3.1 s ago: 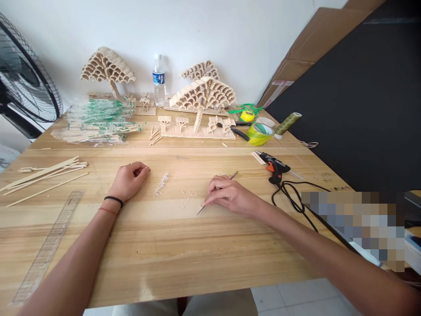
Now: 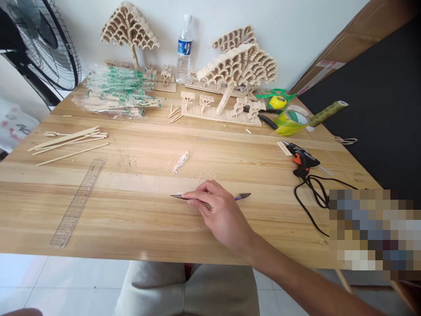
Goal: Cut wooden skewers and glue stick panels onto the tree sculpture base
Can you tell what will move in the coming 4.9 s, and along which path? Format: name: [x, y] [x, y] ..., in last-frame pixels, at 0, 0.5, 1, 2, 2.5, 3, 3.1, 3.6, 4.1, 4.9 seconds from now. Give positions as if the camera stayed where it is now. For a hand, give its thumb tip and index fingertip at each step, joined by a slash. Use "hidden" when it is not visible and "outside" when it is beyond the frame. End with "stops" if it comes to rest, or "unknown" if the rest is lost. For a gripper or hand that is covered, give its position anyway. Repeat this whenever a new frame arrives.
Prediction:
long purple double-ended craft blade: [211, 199] [180, 217] [196, 208] [167, 197] [242, 184] [240, 175] [239, 179] [243, 198] [239, 198] [251, 205]
right hand: [191, 198]/[179, 197] [159, 209]/[145, 202] [172, 190]/[165, 192] [159, 180]/[152, 175] [229, 159]/[224, 160] [232, 155]/[223, 155] [230, 159]/[221, 158] [219, 167]/[216, 175] [223, 163]/[218, 168] [237, 175]/[230, 178]

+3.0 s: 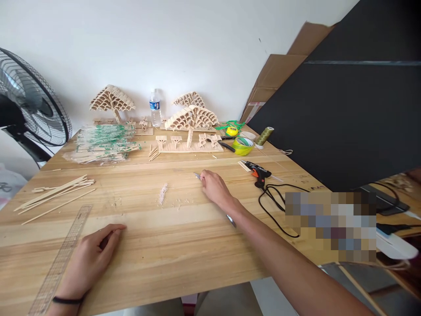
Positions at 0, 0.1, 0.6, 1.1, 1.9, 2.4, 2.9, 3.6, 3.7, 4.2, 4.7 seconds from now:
long purple double-ended craft blade: [216, 197] [216, 201] [213, 219] [210, 219] [230, 224] [243, 192] [249, 194] [237, 190] [239, 184] [223, 213] [236, 178]
left hand: [122, 232]/[124, 229] [123, 231]/[124, 229] [165, 198]/[165, 192] [188, 194]/[183, 204] [162, 183]/[167, 179] [148, 182]/[154, 177] [148, 180]/[155, 177] [150, 184]/[156, 183] [150, 184]/[157, 184] stops
right hand: [206, 181]/[200, 182] [205, 185]/[198, 185] [191, 196]/[190, 202] [193, 191]/[190, 196] [213, 198]/[208, 201] [232, 173]/[228, 176] [236, 175]/[231, 179] [225, 173]/[219, 176] [229, 167]/[224, 171] [204, 193]/[202, 198] [225, 164]/[221, 166]

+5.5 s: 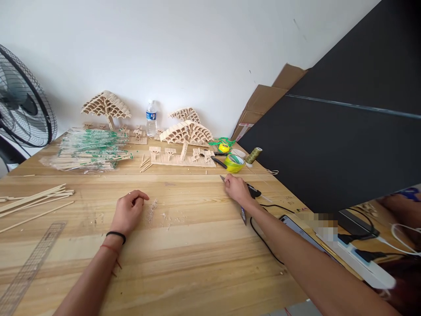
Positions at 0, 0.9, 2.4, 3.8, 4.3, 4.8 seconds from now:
long purple double-ended craft blade: [237, 197] [227, 202] [204, 215] [198, 205] [200, 178] [202, 194]
right hand: [227, 182]/[224, 182] [214, 183]/[211, 185] [186, 199]/[185, 202] [181, 198]/[181, 201] [189, 169]/[187, 171] [185, 191]/[189, 196]

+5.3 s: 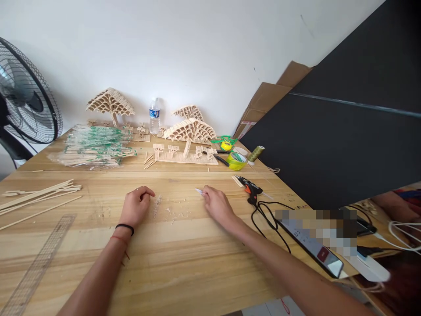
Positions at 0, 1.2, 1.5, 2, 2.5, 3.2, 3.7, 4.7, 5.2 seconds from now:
long purple double-ended craft blade: [218, 211] [214, 231] [220, 209] [208, 211] [200, 209] [190, 211] [189, 215] [182, 225] [199, 204]
left hand: [147, 196]/[153, 197] [148, 196]/[154, 197] [148, 196]/[154, 198] [148, 196]/[154, 198] [148, 195]/[155, 194] [157, 190]/[157, 196] [158, 191]/[157, 196] [168, 197]/[165, 203] [164, 201]/[164, 206]
right hand: [209, 197]/[203, 199] [196, 206]/[194, 212] [207, 189]/[205, 193] [193, 192]/[189, 196] [185, 190]/[181, 193] [170, 197]/[170, 202] [168, 198]/[170, 203] [168, 197]/[170, 203] [180, 188]/[181, 191]

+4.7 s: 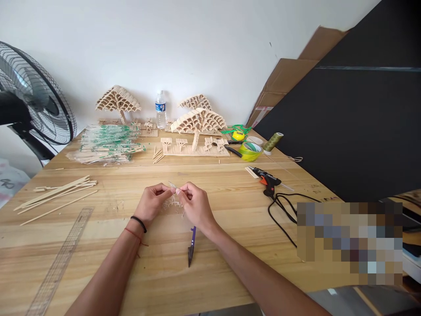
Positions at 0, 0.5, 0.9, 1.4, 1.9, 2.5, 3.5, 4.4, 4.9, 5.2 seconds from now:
long purple double-ended craft blade: [193, 217] [209, 196] [200, 172] [180, 174] [184, 171] [180, 174] [175, 177] [180, 184] [176, 189] [185, 177]
left hand: [177, 189]/[174, 196] [173, 193]/[174, 199] [170, 189]/[167, 199] [140, 174]/[147, 188] [136, 175]/[146, 185] [136, 176]/[147, 186] [129, 176]/[143, 185] [134, 175]/[146, 184] stops
right hand: [177, 189]/[180, 196] [189, 180]/[190, 184] [184, 162]/[182, 164] [166, 168]/[167, 173] [173, 161]/[172, 164] [165, 171]/[166, 175] [164, 181]/[161, 186] [167, 194]/[170, 200] [166, 203]/[169, 209] [170, 184]/[170, 186]

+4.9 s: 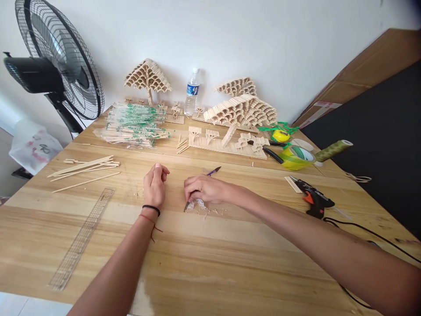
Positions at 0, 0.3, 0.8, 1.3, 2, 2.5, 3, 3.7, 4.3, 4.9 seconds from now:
long purple double-ended craft blade: [200, 186] [212, 174] [219, 183] [212, 177] [226, 188] [230, 190] [234, 199] [238, 200] [238, 198] [236, 192]
left hand: [158, 162]/[168, 174] [159, 163]/[170, 175] [161, 163]/[170, 175] [161, 162]/[170, 175] [163, 163]/[171, 175] [183, 175]/[182, 182] [184, 172]/[184, 185] [183, 172]/[183, 185] [184, 173]/[184, 185] [186, 177]/[186, 181]
right hand: [187, 198]/[190, 205] [193, 178]/[192, 181] [201, 188]/[203, 195] [195, 179]/[193, 184] [207, 188]/[207, 195] [210, 189]/[209, 196] [214, 193]/[215, 199] [216, 196]/[217, 204] [218, 195]/[219, 203] [216, 186]/[215, 193]

